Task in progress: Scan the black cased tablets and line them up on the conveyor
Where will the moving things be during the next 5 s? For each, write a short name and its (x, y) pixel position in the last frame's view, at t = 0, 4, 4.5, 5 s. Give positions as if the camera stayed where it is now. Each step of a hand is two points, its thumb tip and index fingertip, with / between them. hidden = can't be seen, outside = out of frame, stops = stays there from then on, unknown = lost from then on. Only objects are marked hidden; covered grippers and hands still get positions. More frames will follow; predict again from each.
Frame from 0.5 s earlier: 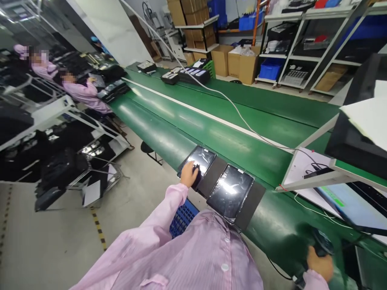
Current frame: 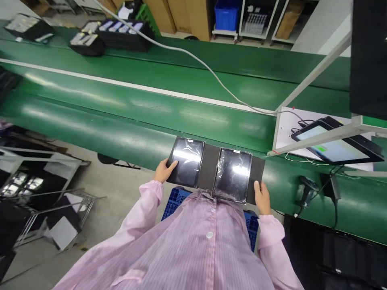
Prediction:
handheld barcode scanner: (307, 192) (307, 192) (320, 189) (311, 188)
black tablets with foam sheet: (212, 169) hidden (230, 168) (228, 167)

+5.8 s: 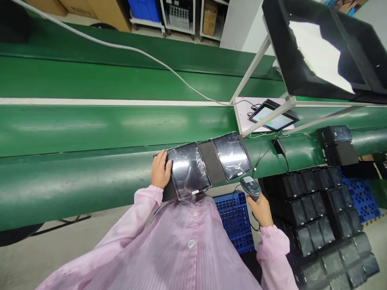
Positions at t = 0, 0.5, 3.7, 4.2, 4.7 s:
handheld barcode scanner: (251, 188) (213, 204) (317, 150) hidden hidden
black tablets with foam sheet: (209, 164) (208, 164) (245, 165) (310, 162) (288, 161)
right hand: (247, 195)/(248, 191) (217, 214)/(219, 210) (285, 160)/(279, 156) unknown

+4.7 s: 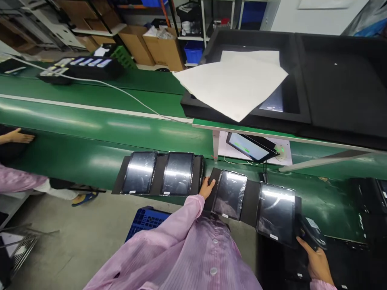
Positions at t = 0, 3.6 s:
black tablets with foam sheet: (252, 204) (206, 188)
left hand: (215, 179)/(212, 179) (170, 210)/(178, 202)

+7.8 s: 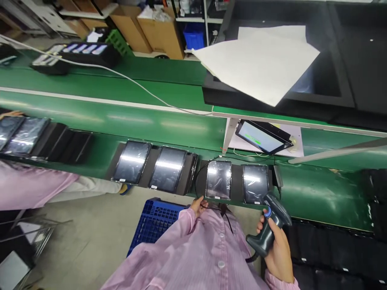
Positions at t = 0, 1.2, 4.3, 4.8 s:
handheld barcode scanner: (273, 219) (344, 201) (313, 188) (313, 188)
black tablets with foam sheet: (237, 182) (237, 182) (246, 180) (239, 180)
left hand: (206, 193)/(203, 198) (310, 214)/(306, 210) (224, 184)/(209, 180) unknown
right hand: (267, 218)/(264, 211) (343, 208)/(340, 206) (262, 194)/(260, 195) (252, 192)/(252, 192)

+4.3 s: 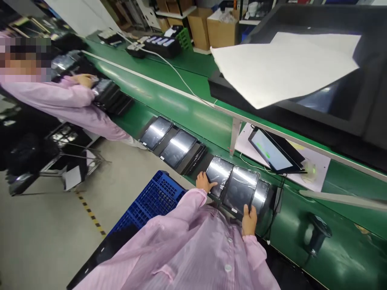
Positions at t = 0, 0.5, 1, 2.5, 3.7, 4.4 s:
black tablets with foam sheet: (239, 187) (229, 182) (226, 182) (233, 185) (228, 184) (227, 181)
right hand: (246, 206)/(245, 207) (238, 200)/(239, 202) (230, 195)/(231, 196) (264, 205)/(262, 208) (258, 208)/(264, 212) (216, 179)/(219, 179)

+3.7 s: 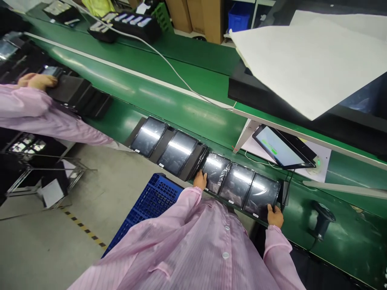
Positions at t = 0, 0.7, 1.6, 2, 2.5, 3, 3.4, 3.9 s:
black tablets with foam sheet: (164, 145) (164, 145) (171, 158) (231, 191) (239, 188) (240, 189) (236, 188) (234, 187)
left hand: (205, 173)/(202, 169) (174, 173)/(175, 168) (135, 143)/(134, 151) (191, 176)/(190, 174) unknown
right hand: (268, 204)/(273, 206) (228, 184)/(230, 182) (210, 165)/(215, 168) (275, 203)/(276, 202) (277, 206)/(279, 204) (223, 183)/(233, 178) (216, 182)/(223, 175) (256, 193)/(272, 200)

